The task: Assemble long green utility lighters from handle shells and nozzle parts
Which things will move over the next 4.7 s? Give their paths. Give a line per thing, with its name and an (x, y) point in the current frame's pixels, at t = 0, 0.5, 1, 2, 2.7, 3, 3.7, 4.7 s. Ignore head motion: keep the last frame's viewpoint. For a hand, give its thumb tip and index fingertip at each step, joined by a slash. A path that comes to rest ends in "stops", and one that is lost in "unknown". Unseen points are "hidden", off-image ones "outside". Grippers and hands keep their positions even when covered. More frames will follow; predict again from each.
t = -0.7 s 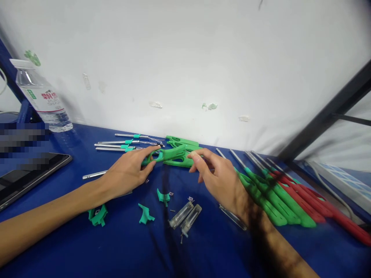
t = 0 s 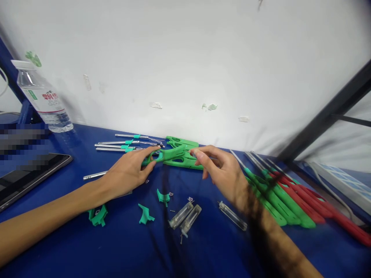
right hand: (196, 151)/(191, 154) (198, 151)/(190, 156) (195, 152)/(192, 158) (195, 154)/(194, 156) (191, 158)/(192, 158) (197, 155)/(191, 155) (193, 160)/(191, 162) (191, 163)/(188, 167)

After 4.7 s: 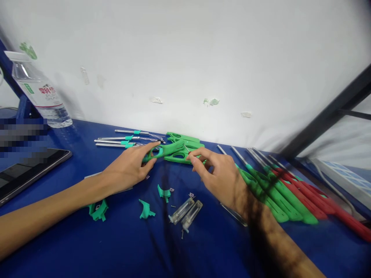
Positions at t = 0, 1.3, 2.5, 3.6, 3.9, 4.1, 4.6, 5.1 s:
small red-handled screwdriver: (196, 156) (196, 157) (197, 157) (202, 160) (203, 167) (205, 174) (210, 199) (210, 202)
right hand: (192, 158)/(189, 163) (191, 160)/(188, 163) (192, 158)/(189, 164) (192, 159)/(196, 164) (186, 163)/(198, 177) (186, 165)/(201, 184) (190, 165)/(201, 186) (190, 174)/(187, 161)

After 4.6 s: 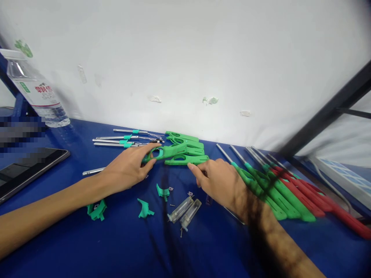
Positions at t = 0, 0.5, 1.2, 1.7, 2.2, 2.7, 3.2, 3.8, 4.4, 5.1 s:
green handle shell half: (185, 162) (185, 162) (185, 162) (185, 162) (185, 162) (188, 166) (188, 165) (187, 167) (186, 173) (184, 172)
green handle shell half: (188, 159) (188, 159) (188, 159) (188, 159) (188, 159) (189, 162) (189, 161) (189, 163) (186, 167) (185, 166)
right hand: (190, 164)/(200, 185) (189, 174)/(186, 160) (191, 171)/(188, 163) (192, 169)/(190, 156) (193, 168)/(190, 155) (194, 167)/(190, 158) (194, 167)/(191, 155) (192, 169)/(189, 161) (189, 172)/(191, 175) (188, 173)/(188, 170)

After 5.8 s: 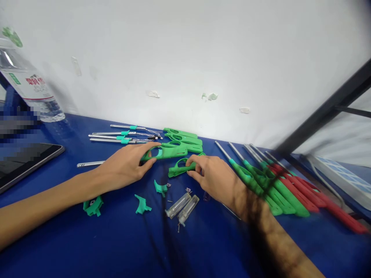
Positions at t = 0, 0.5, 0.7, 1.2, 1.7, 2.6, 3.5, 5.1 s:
long green utility lighter: (165, 152) (165, 152) (164, 152) (164, 154) (165, 153) (168, 147) (183, 140) (230, 160)
left hand: (157, 158)/(161, 145) (156, 158)/(161, 145) (156, 158)/(161, 145) (156, 160)/(161, 146) (157, 159)/(160, 146) (159, 154)/(162, 137) (154, 145)/(161, 129) (165, 172)/(168, 181)
right hand: (190, 172)/(187, 169) (190, 171)/(188, 169) (191, 170)/(189, 169) (197, 155)/(193, 151) (199, 154)/(195, 150) (199, 145)/(202, 138) (212, 132)/(213, 140) (229, 164)/(237, 162)

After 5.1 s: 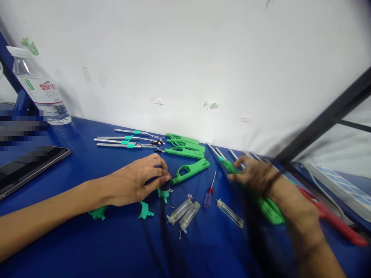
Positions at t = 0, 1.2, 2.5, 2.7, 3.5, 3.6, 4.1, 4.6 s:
long green utility lighter: (231, 168) (236, 201) stops
green handle shell half: (193, 168) (191, 167) (193, 156) stops
left hand: (169, 178)/(171, 187) (165, 178)/(167, 173) (170, 190)/(177, 191) (173, 222)/(188, 210) (173, 216)/(191, 202) (169, 192)/(181, 189) (135, 150)/(139, 148) (131, 147)/(133, 150)
right hand: (230, 171)/(237, 169) (195, 172)/(196, 164) (205, 150)/(213, 166) (205, 150)/(212, 165) (204, 151)/(210, 166) stops

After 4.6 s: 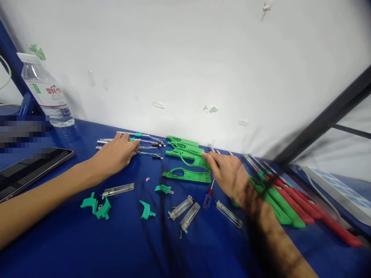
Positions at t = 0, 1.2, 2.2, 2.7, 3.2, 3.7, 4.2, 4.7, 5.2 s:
green handle shell half: (192, 159) hidden hidden (191, 164) (191, 163) (191, 164) (190, 165) (188, 163) (189, 167)
metal nozzle tube with teal collar and wires: (131, 152) (152, 155) (153, 158) (153, 159) (153, 158) (153, 158) (153, 157) (153, 154) (155, 158)
left hand: (132, 149)/(135, 152) (162, 156)/(168, 153) (163, 159)/(172, 154) (164, 161)/(172, 154) (165, 160)/(167, 160) (165, 162)/(169, 160) (163, 160)/(166, 158) (161, 157)/(163, 154) (162, 161)/(165, 159)

